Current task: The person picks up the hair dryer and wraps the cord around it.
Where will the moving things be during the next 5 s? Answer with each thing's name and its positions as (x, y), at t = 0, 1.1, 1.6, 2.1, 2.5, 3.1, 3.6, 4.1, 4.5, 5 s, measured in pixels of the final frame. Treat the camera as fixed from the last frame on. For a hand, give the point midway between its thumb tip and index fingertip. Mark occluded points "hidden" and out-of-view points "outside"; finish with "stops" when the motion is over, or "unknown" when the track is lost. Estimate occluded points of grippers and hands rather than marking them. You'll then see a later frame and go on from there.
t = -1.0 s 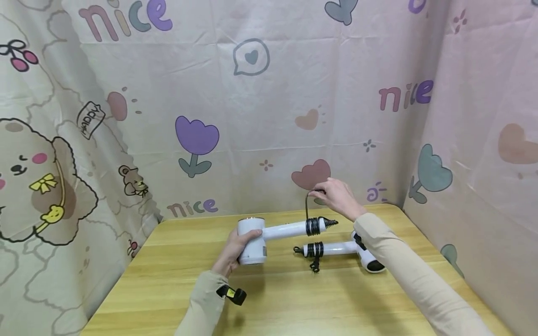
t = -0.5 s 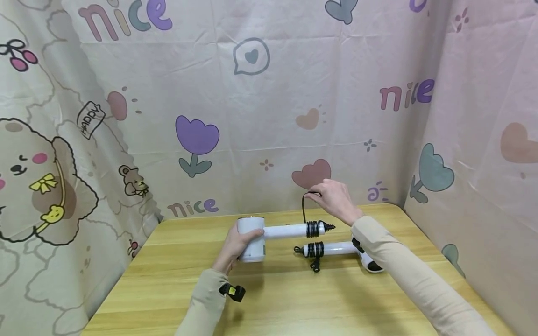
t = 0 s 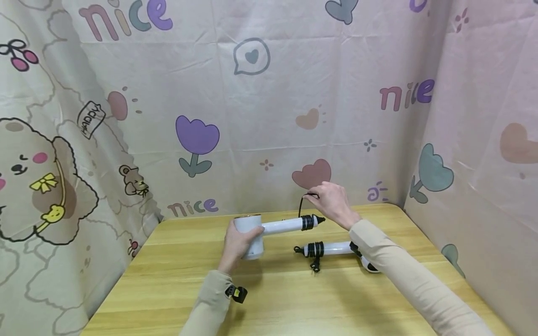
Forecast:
white hair dryer: (268, 230) (258, 213) (258, 211) (259, 211) (266, 221) (271, 236) (271, 236) (267, 230) (259, 219) (257, 217)
black hair dryer power cord: (305, 218) (292, 195) (283, 188) (284, 187) (299, 200) (310, 224) (310, 228) (303, 222) (294, 202) (285, 197)
left hand: (247, 225) (236, 215) (236, 217) (239, 216) (247, 223) (253, 235) (253, 231) (245, 226) (237, 220) (235, 222)
right hand: (301, 198) (296, 208) (298, 213) (310, 214) (319, 211) (314, 205) (307, 202) (301, 206) (296, 207) (292, 217)

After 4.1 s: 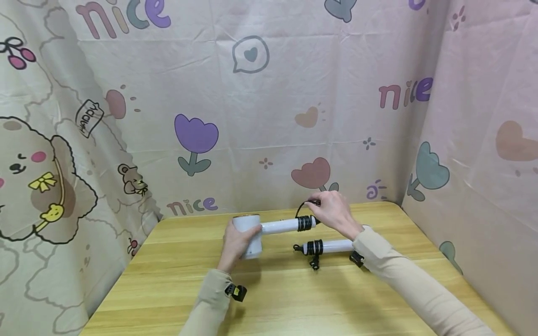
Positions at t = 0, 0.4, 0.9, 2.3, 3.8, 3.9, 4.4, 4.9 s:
white hair dryer: (266, 229) (259, 217) (257, 215) (271, 238) (236, 246) stops
black hair dryer power cord: (303, 220) (293, 201) (284, 196) (312, 236) (265, 260) stops
left hand: (244, 225) (237, 218) (235, 220) (253, 230) (220, 230) (221, 232) (224, 230) (228, 231)
right hand: (301, 205) (295, 205) (291, 216) (301, 218) (259, 249) (257, 250) (257, 251) (256, 256)

